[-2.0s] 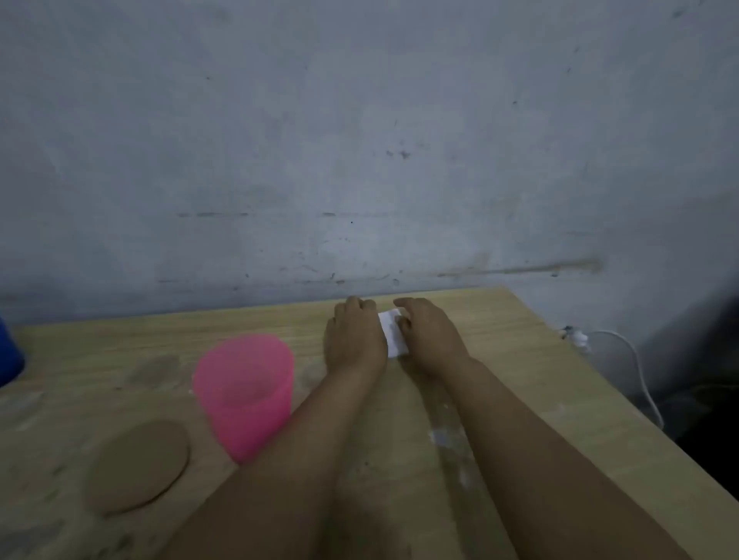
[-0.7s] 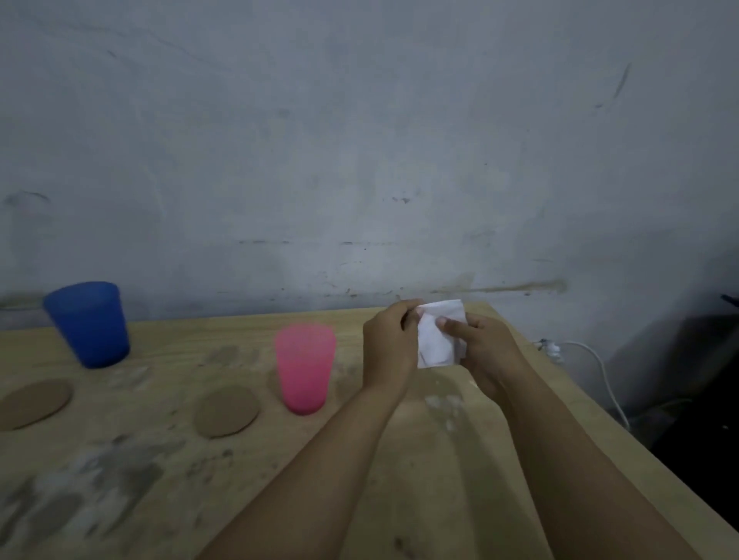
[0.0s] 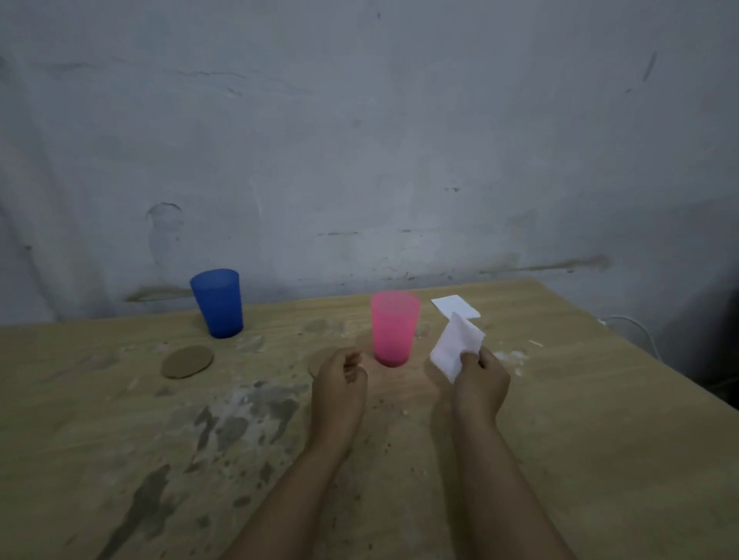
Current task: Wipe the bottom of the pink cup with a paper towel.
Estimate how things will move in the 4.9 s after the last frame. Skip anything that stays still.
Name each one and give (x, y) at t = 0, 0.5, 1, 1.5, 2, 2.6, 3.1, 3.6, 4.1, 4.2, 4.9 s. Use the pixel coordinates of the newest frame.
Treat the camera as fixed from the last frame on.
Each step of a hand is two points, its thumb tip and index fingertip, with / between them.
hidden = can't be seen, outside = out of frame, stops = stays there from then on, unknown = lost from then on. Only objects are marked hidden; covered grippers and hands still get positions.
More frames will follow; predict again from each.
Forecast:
pink plastic cup: (395, 328) (396, 324) (396, 327) (383, 304) (386, 304) (388, 305) (379, 303) (392, 307) (386, 307) (387, 309) (366, 305)
white paper towel: (456, 348) (438, 333) (429, 335) (411, 340) (417, 344) (420, 338) (411, 343) (417, 347) (417, 344) (418, 342) (425, 342)
left hand: (357, 366)/(362, 348) (410, 352)/(361, 303) (408, 351)/(386, 313) (401, 331)/(378, 307) (406, 330)/(380, 301) (408, 332)/(383, 303) (401, 329)/(371, 300) (411, 334)/(382, 304) (409, 332)/(378, 303) (409, 334)/(377, 302) (384, 329)/(350, 305)
right hand: (469, 357)/(455, 357) (448, 339)/(442, 326) (436, 341)/(431, 325) (403, 349)/(395, 329) (417, 347)/(407, 330) (415, 348)/(402, 330) (414, 352)/(401, 335) (416, 349)/(402, 333) (420, 353)/(406, 336) (421, 353)/(407, 336) (438, 347)/(429, 336)

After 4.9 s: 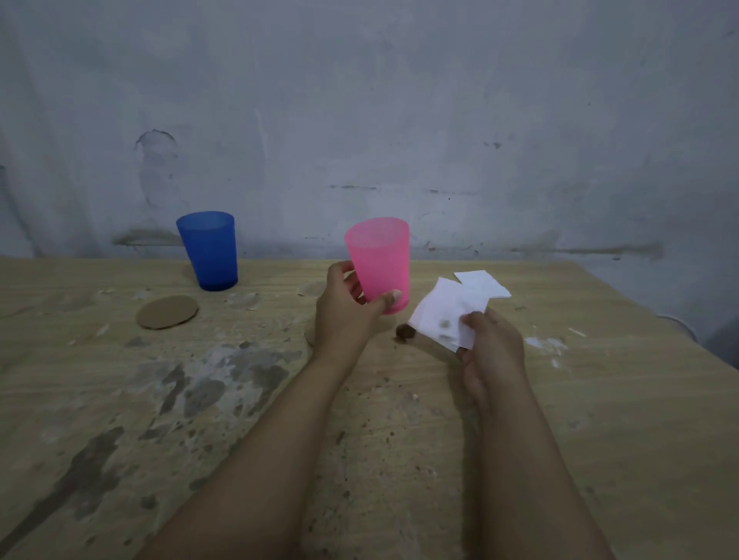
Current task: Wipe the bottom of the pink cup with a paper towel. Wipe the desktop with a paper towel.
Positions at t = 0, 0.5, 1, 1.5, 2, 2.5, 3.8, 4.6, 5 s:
white paper towel: (447, 314) (443, 315) (425, 311) (397, 320) (392, 323) (399, 322) (398, 327) (405, 299) (439, 311)
left hand: (399, 294)/(359, 263) (397, 293)/(372, 262) (356, 287)/(355, 273) (378, 304)/(374, 313) (369, 303)/(376, 300) (380, 310)/(375, 293) (371, 324)/(387, 310) (410, 327)/(388, 274) (393, 376)/(383, 331)
right hand: (462, 322)/(453, 307) (454, 316)/(448, 303) (432, 314)/(429, 300) (403, 321)/(404, 309) (408, 308)/(403, 316) (415, 321)/(416, 310) (406, 333)/(411, 302) (405, 307)/(392, 304) (464, 319)/(453, 301)

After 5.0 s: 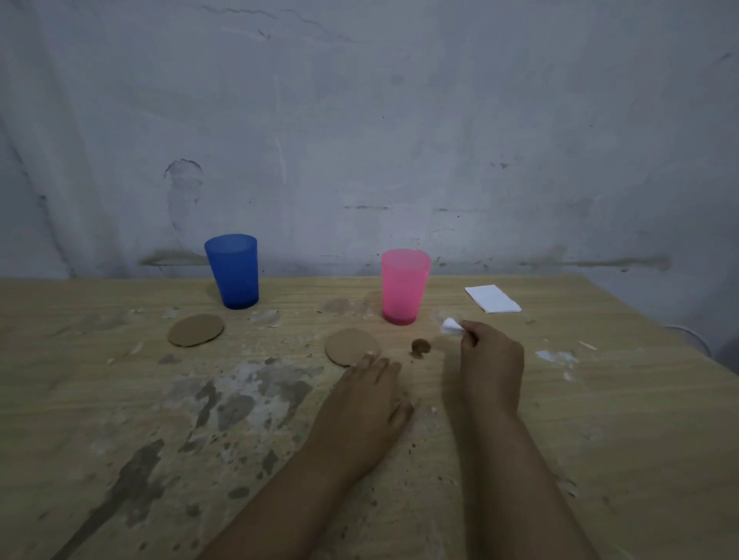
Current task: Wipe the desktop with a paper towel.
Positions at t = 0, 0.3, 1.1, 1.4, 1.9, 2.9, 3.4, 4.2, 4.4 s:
white paper towel: (453, 328) (429, 339) (412, 347) (426, 351) (437, 339) (431, 340) (416, 332) (415, 356) (398, 339)
left hand: (411, 391)/(400, 347) (421, 405)/(404, 356) (411, 412)/(402, 365) (413, 411)/(402, 362) (415, 405)/(403, 361) (421, 417)/(391, 355) stops
right hand: (477, 335)/(466, 318) (437, 347)/(429, 340) (422, 351)/(406, 341) (421, 357)/(406, 342) (419, 345)/(413, 328) (420, 348)/(406, 334) (405, 345)/(395, 328) (422, 356)/(409, 358) (398, 348)/(383, 334)

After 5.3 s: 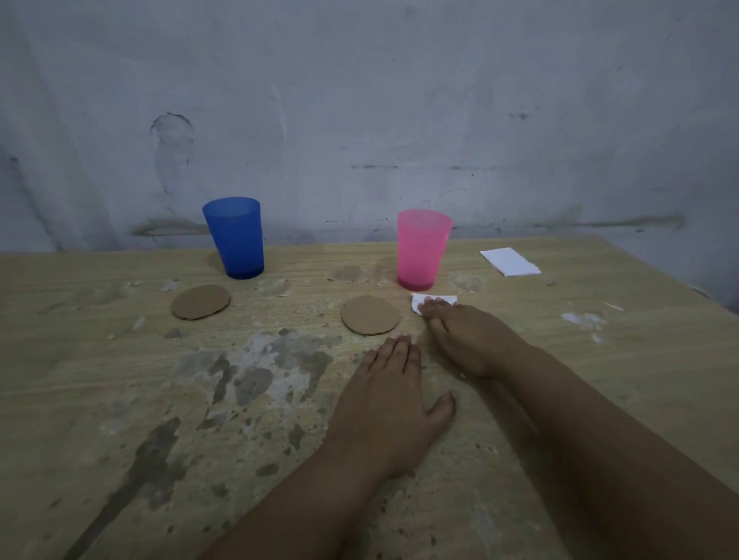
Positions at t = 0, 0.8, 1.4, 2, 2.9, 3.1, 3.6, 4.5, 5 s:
white paper towel: (432, 304) (422, 306) (442, 322) (427, 327) (410, 336) (413, 335) (478, 296) (456, 316) (452, 309)
left hand: (452, 385)/(417, 323) (450, 385)/(416, 323) (436, 371)/(417, 324) (416, 327)/(415, 303) (402, 334)/(402, 317) (403, 337)/(406, 309) (444, 374)/(443, 331) (440, 372)/(418, 319) (441, 372)/(418, 320)
right hand: (431, 316)/(416, 299) (422, 325)/(405, 304) (438, 337)/(427, 329) (439, 327)/(433, 320) (430, 341)/(409, 334) (426, 339)/(420, 326) (484, 297)/(477, 291) (465, 324)/(448, 301) (461, 320)/(446, 297)

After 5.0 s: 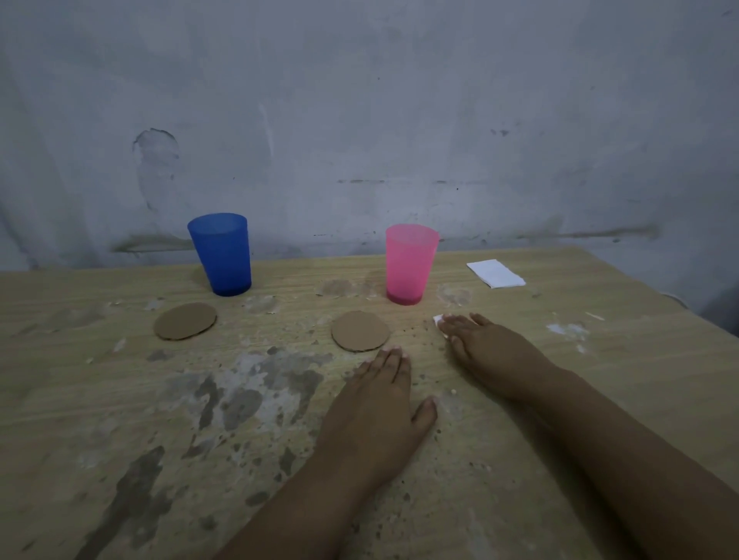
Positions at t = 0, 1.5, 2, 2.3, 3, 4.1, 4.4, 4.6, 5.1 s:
white paper towel: (441, 322) (440, 320) (413, 330) (435, 320) (423, 360) (407, 355) (411, 345) (412, 354) (426, 341)
left hand: (432, 388)/(407, 335) (430, 388)/(406, 338) (431, 389)/(407, 339) (431, 389)/(408, 338) (410, 367)/(415, 344) (405, 353)/(404, 340) (396, 346)/(401, 331) (405, 350)/(409, 343) (412, 353)/(407, 335)
right hand: (450, 333)/(434, 311) (443, 320)/(435, 323) (417, 331)/(404, 320) (438, 323)/(433, 325) (432, 350)/(413, 350) (412, 355)/(400, 337) (417, 353)/(408, 321) (416, 355)/(411, 346) (422, 341)/(424, 327)

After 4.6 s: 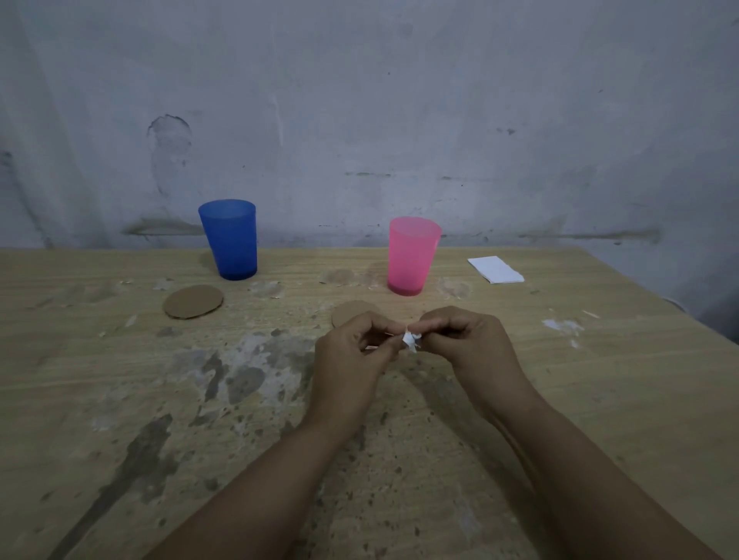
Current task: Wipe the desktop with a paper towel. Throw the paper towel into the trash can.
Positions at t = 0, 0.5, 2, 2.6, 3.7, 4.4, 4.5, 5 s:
white paper towel: (411, 339) (425, 329) hidden (734, 478) hidden hidden hidden hidden
left hand: (404, 336)/(408, 329) (411, 339)/(406, 321) (429, 377)/(406, 329) (672, 489)/(664, 424) outside outside outside (713, 493)/(718, 401)
right hand: (415, 341)/(410, 331) (421, 329)/(423, 315) (445, 339)/(425, 339) (721, 475)/(721, 465) outside outside outside outside/(735, 413)

